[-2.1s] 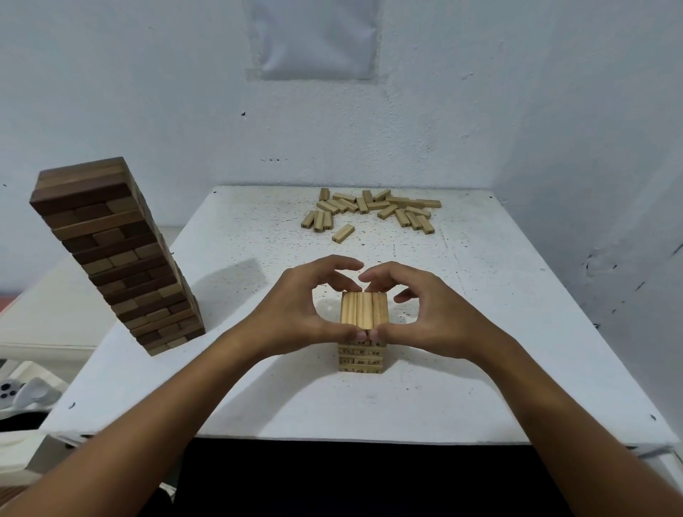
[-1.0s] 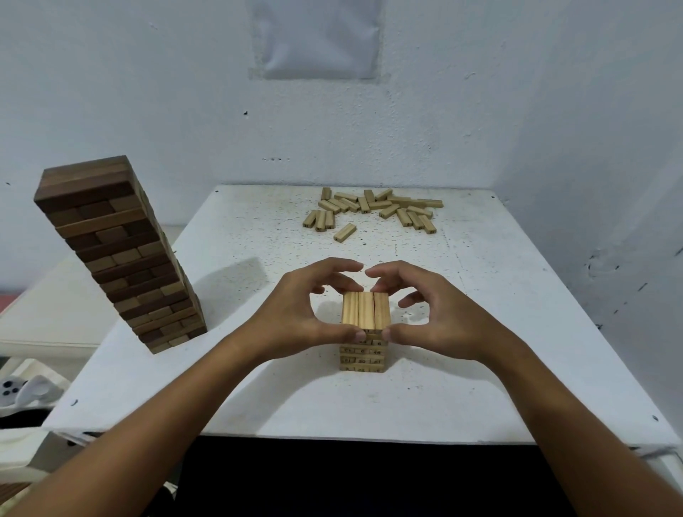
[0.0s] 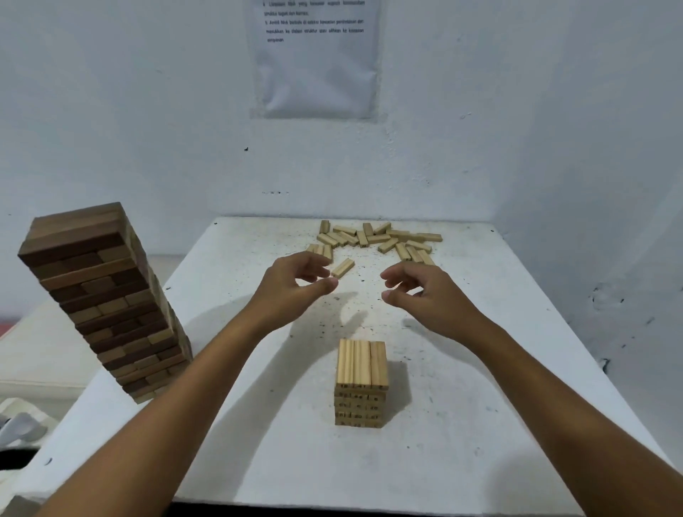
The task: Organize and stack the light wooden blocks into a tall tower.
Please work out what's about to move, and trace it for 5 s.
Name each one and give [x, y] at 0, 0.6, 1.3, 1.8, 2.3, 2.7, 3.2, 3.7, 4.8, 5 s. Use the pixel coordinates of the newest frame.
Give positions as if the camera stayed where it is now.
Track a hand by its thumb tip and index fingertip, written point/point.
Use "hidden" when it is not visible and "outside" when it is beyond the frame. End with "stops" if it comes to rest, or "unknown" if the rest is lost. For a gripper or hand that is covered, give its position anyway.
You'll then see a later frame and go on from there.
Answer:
light wooden block: [343, 268] [343, 265] [316, 270] [335, 303] [347, 311] [353, 309] [357, 304] stops
light wooden block: [328, 253] [328, 253] [332, 255] [363, 304] [363, 313] [366, 311] [367, 309] [364, 307] stops
light wooden block: [319, 250] [319, 250] hidden hidden hidden [377, 317] [373, 317] [366, 318] stops
left hand: [338, 281]/[331, 264] [320, 269]/[325, 242] [324, 276]/[316, 251] [344, 314]/[339, 289] [363, 327]/[356, 290] [363, 321]/[360, 289] [370, 331]/[368, 282] [354, 272]/[357, 259] [357, 323]/[351, 291] [355, 328]/[349, 281]
right hand: [383, 292]/[380, 279] [331, 270]/[338, 247] [323, 260]/[323, 243] [347, 312]/[345, 294] [369, 296]/[371, 282] [385, 308]/[378, 294] [378, 310]/[378, 305] [391, 264]/[381, 277] [373, 323]/[366, 283] [369, 333]/[368, 282]

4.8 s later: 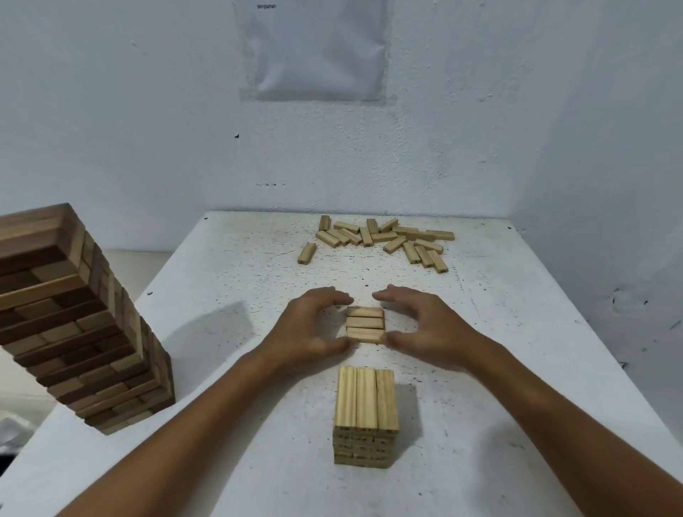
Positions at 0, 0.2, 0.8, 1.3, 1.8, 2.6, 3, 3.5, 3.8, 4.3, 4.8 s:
light wooden block: [365, 312] [365, 312] [365, 311] [368, 292] [370, 361] [366, 370] stops
light wooden block: [365, 323] [365, 323] [365, 321] [368, 305] [370, 377] [366, 386] stops
light wooden block: [365, 335] [366, 335] [365, 332] [368, 322] [370, 399] [366, 408] stops
left hand: [360, 340]/[354, 300] [358, 345]/[351, 289] [359, 342]/[350, 289] [357, 330]/[352, 275] [356, 411]/[353, 342] [355, 424]/[351, 352] [328, 433]/[335, 335] [325, 446]/[331, 332] [327, 447]/[332, 333] [326, 450]/[335, 334] [297, 394]/[324, 318]
right hand: [379, 339]/[371, 291] [374, 350]/[372, 290] [373, 341]/[367, 293] [378, 332]/[372, 278] [384, 408]/[372, 349] [382, 421]/[371, 357] [425, 430]/[399, 329] [418, 438]/[400, 333] [411, 429]/[398, 333] [413, 435]/[399, 334] [454, 405]/[411, 319]

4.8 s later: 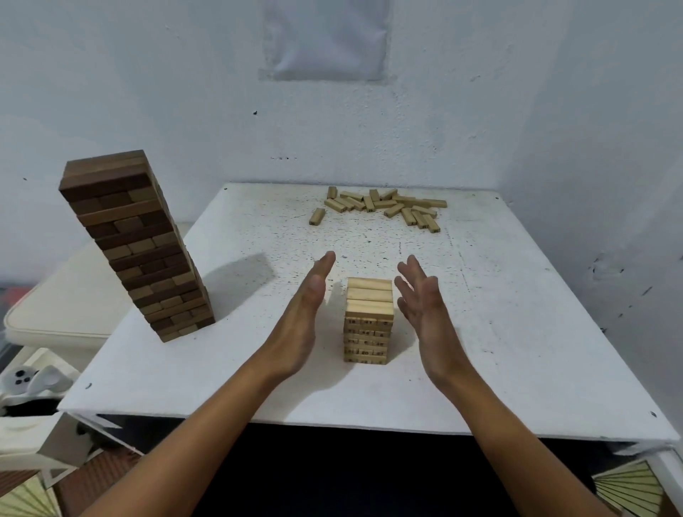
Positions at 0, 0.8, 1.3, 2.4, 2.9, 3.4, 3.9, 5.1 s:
light wooden block: [317, 216] [318, 213] [320, 212] [332, 220] [337, 225] [354, 266] [362, 270] [362, 267]
light wooden block: [394, 210] [394, 210] [394, 210] hidden hidden [374, 272] stops
light wooden block: [409, 216] [409, 216] hidden [408, 216] [403, 231] [397, 248] [390, 268] [383, 268]
left hand: [321, 275]/[336, 248] [327, 221]/[316, 208] [318, 219]/[322, 226] [335, 221]/[339, 217] [340, 225]/[344, 218] [365, 274]/[362, 257] [380, 283]/[370, 255] [376, 289]/[370, 229]
right hand: [431, 280]/[405, 249] [396, 219]/[395, 208] [379, 216]/[396, 208] [405, 207]/[409, 201] [391, 231]/[392, 225] [363, 255]/[365, 255] [382, 254]/[373, 238] [381, 282]/[378, 246]

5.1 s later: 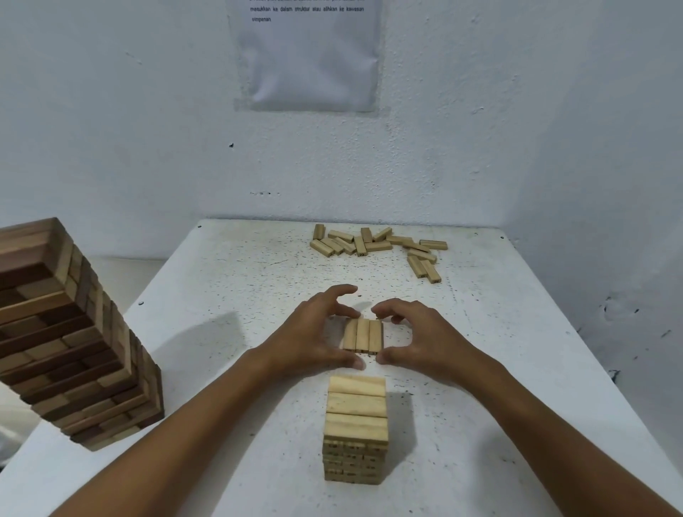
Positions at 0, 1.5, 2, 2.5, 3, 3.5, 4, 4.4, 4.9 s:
light wooden block: [350, 335] [344, 313] [340, 376] [340, 381] [341, 382] [339, 383] [340, 384] [339, 387] [335, 399]
light wooden block: [363, 335] [360, 316] [360, 382] [358, 387] [359, 387] [358, 387] [359, 387] [359, 390] [355, 400]
light wooden block: [376, 336] [378, 314] [379, 378] [378, 384] [379, 384] [378, 386] [379, 387] [379, 390] [376, 401]
left hand: [368, 366]/[360, 287] [361, 348]/[350, 258] [355, 420]/[349, 314] [356, 425]/[350, 319] [355, 434]/[351, 329] [351, 439]/[352, 331] [348, 430]/[353, 337] [355, 446]/[359, 341] [364, 315]/[359, 296]
right hand: [373, 355]/[370, 307] [363, 346]/[361, 299] [364, 422]/[354, 368] [360, 426]/[350, 373] [361, 431]/[351, 376] [366, 441]/[351, 369] [365, 438]/[352, 378] [366, 437]/[354, 377] [392, 331]/[383, 312]

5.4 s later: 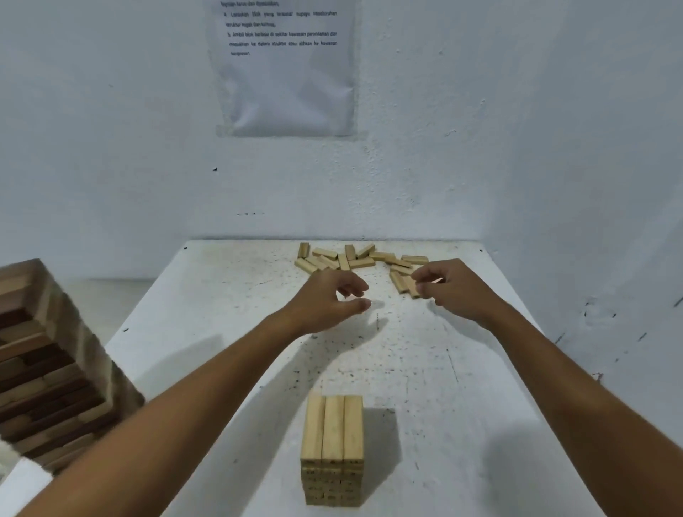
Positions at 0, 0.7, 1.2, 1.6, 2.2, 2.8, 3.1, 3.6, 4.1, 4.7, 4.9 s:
light wooden block: [398, 281] hidden hidden [353, 335] [335, 349] [346, 337] stops
light wooden block: [412, 287] [398, 279] [384, 301] [364, 334] [345, 352] [347, 345] stops
light wooden block: [402, 270] [423, 266] [401, 291] [382, 332] [360, 352] [346, 355] stops
left hand: [369, 300]/[366, 288] [401, 294]/[399, 285] [386, 319]/[381, 305] [361, 347]/[366, 328] [335, 361]/[346, 337] [340, 358]/[351, 310] [333, 327]/[342, 296] [305, 300]/[323, 281] [340, 327]/[337, 299] [330, 358]/[332, 334] [329, 357]/[332, 334]
right hand: [420, 287]/[412, 281] [420, 269]/[413, 263] [408, 297]/[414, 303] [382, 333]/[382, 325] [356, 361]/[359, 333] [350, 350]/[370, 354] [375, 306]/[365, 308] [371, 300]/[369, 282] [351, 319]/[350, 296] [358, 365]/[354, 330] [357, 363]/[354, 331]

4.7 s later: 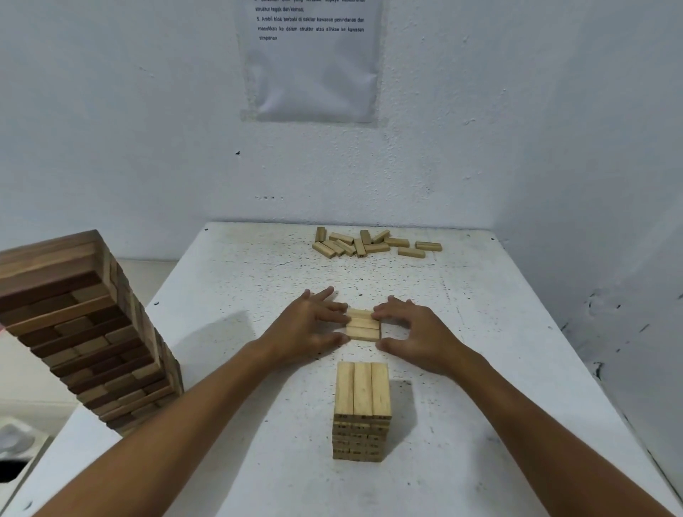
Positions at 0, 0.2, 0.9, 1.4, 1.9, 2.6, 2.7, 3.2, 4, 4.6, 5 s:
light wooden block: [363, 314] [363, 314] [363, 315] [362, 316] [363, 286] [364, 363] [365, 368] [363, 379] stops
light wooden block: [363, 323] [363, 323] [363, 324] [362, 325] [363, 295] [364, 378] [365, 382] [363, 395] stops
light wooden block: [363, 334] [363, 334] [362, 334] [361, 334] [363, 307] [364, 395] [365, 400] [363, 412] [361, 408] [353, 405] [351, 407]
left hand: [348, 336]/[350, 314] [348, 336]/[350, 315] [350, 338]/[350, 299] [352, 339]/[353, 302] [351, 315]/[351, 273] [350, 395]/[354, 324] [351, 402]/[355, 331] [347, 413]/[355, 344] [359, 410]/[354, 347] stops
right hand: [375, 343]/[371, 311] [374, 342]/[371, 312] [375, 343]/[373, 305] [372, 342]/[370, 307] [374, 313]/[370, 277] [379, 395]/[374, 348] [379, 397]/[373, 352] [380, 410]/[372, 359] [365, 419]/[391, 324] [367, 406]/[397, 321] [368, 411]/[397, 322]

